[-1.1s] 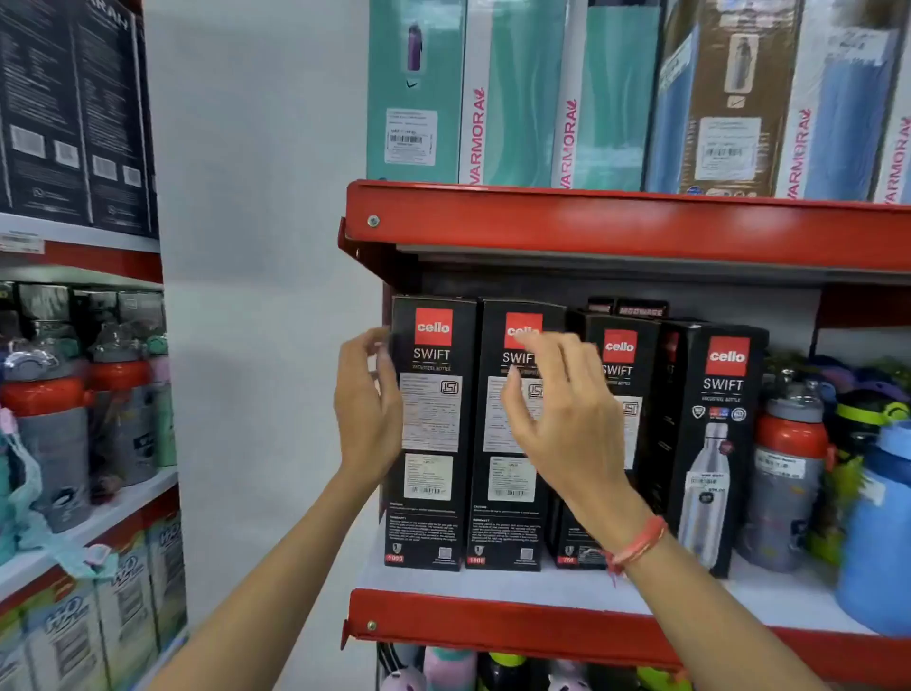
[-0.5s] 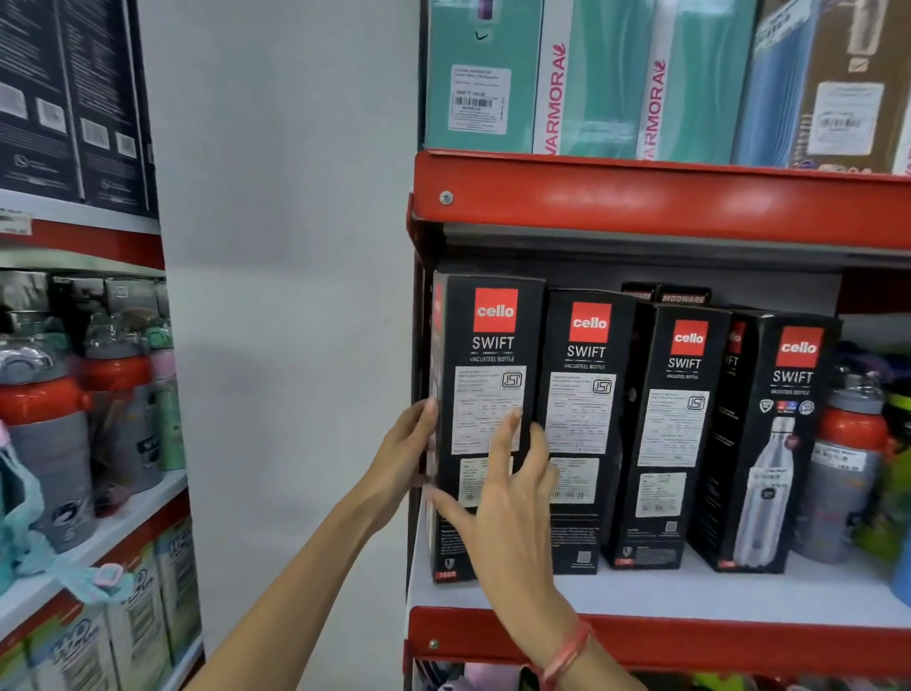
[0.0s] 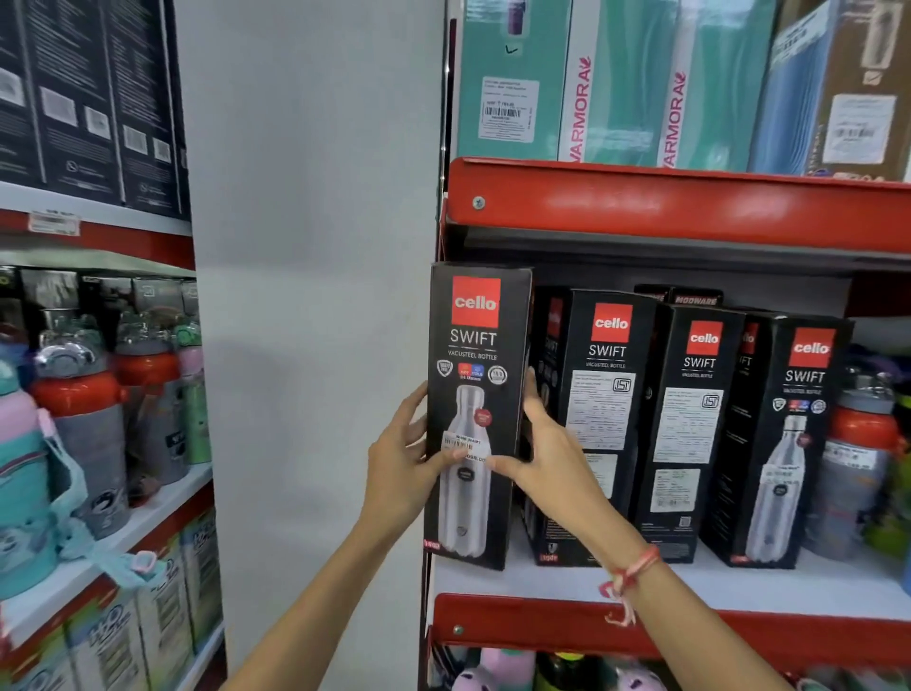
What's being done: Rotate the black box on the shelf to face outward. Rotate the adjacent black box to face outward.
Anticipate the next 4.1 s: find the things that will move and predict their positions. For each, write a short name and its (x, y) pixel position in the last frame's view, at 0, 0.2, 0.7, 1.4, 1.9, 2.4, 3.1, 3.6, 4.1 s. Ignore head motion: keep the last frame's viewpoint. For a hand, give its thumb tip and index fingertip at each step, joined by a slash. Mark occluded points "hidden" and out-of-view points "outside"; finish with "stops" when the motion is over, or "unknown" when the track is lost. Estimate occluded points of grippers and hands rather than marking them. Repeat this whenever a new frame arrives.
black Cello Swift bottle box: (686, 433) (686, 433) (686, 433) (686, 433) (686, 433) (686, 433) (689, 434) (747, 429) (719, 426)
left hand: (462, 451)/(434, 387) (472, 447)/(447, 388) (481, 449)/(450, 403) (585, 459)/(539, 401) (635, 488)/(572, 407) (591, 449)/(541, 393) (616, 455)/(581, 393) (777, 504)/(690, 390) (729, 467)/(684, 375)
right hand: (478, 459)/(527, 361) (496, 447)/(531, 348) (534, 414)/(557, 374) (588, 459)/(689, 374) (637, 484)/(668, 365) (618, 437)/(650, 349) (653, 444)/(752, 381) (792, 475)/(841, 351) (743, 447)/(764, 352)

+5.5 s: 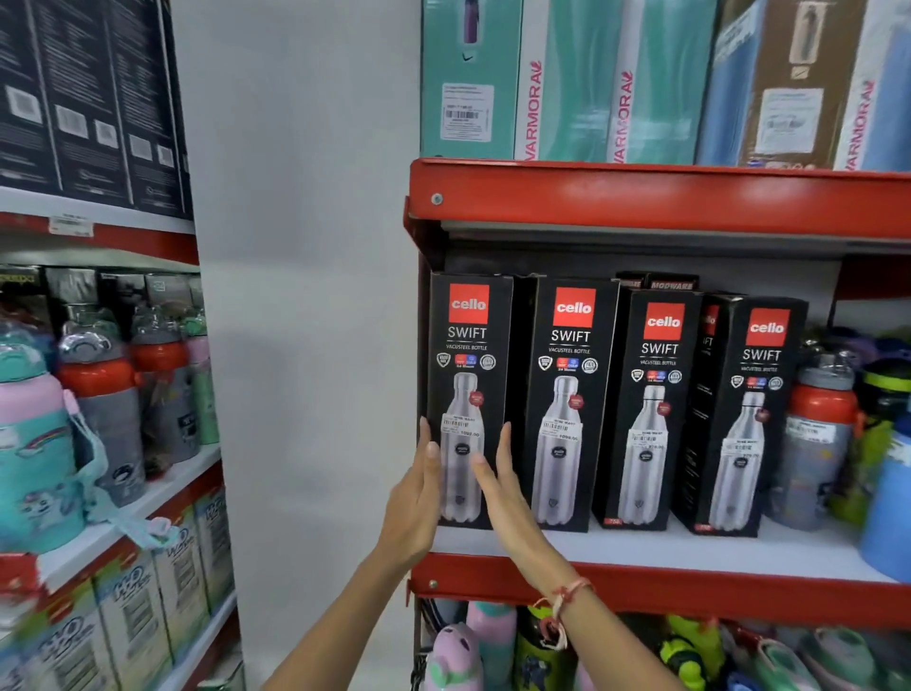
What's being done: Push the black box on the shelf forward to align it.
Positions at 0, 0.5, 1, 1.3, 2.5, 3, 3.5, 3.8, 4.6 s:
black Cello Swift bottle box: (468, 402) (474, 420) stops
black Cello Swift bottle box: (565, 405) (565, 405) (559, 411) (572, 407) (581, 423) stops
black Cello Swift bottle box: (651, 409) (651, 409) (651, 409) (651, 409) (656, 413) (684, 428) (686, 439) stops
black Cello Swift bottle box: (746, 416) (746, 416) (746, 416) (746, 416) (746, 416) (746, 416) (746, 416) (740, 418) (783, 449)
left hand: (436, 443)/(430, 411) (409, 495)/(424, 454) (576, 473)/(521, 440) (562, 469)/(529, 450) (663, 464)/(620, 455) (673, 509)/(636, 486) (702, 518)/(690, 492) (781, 486)/(722, 469) (841, 519)/(764, 500)
right hand: (473, 448)/(508, 414) (490, 491)/(520, 445) (591, 467)/(596, 443) (598, 468)/(601, 440) (673, 470)/(676, 455) (717, 517)/(702, 485) (764, 517)/(737, 488) (773, 479)/(775, 455) (833, 532)/(828, 484)

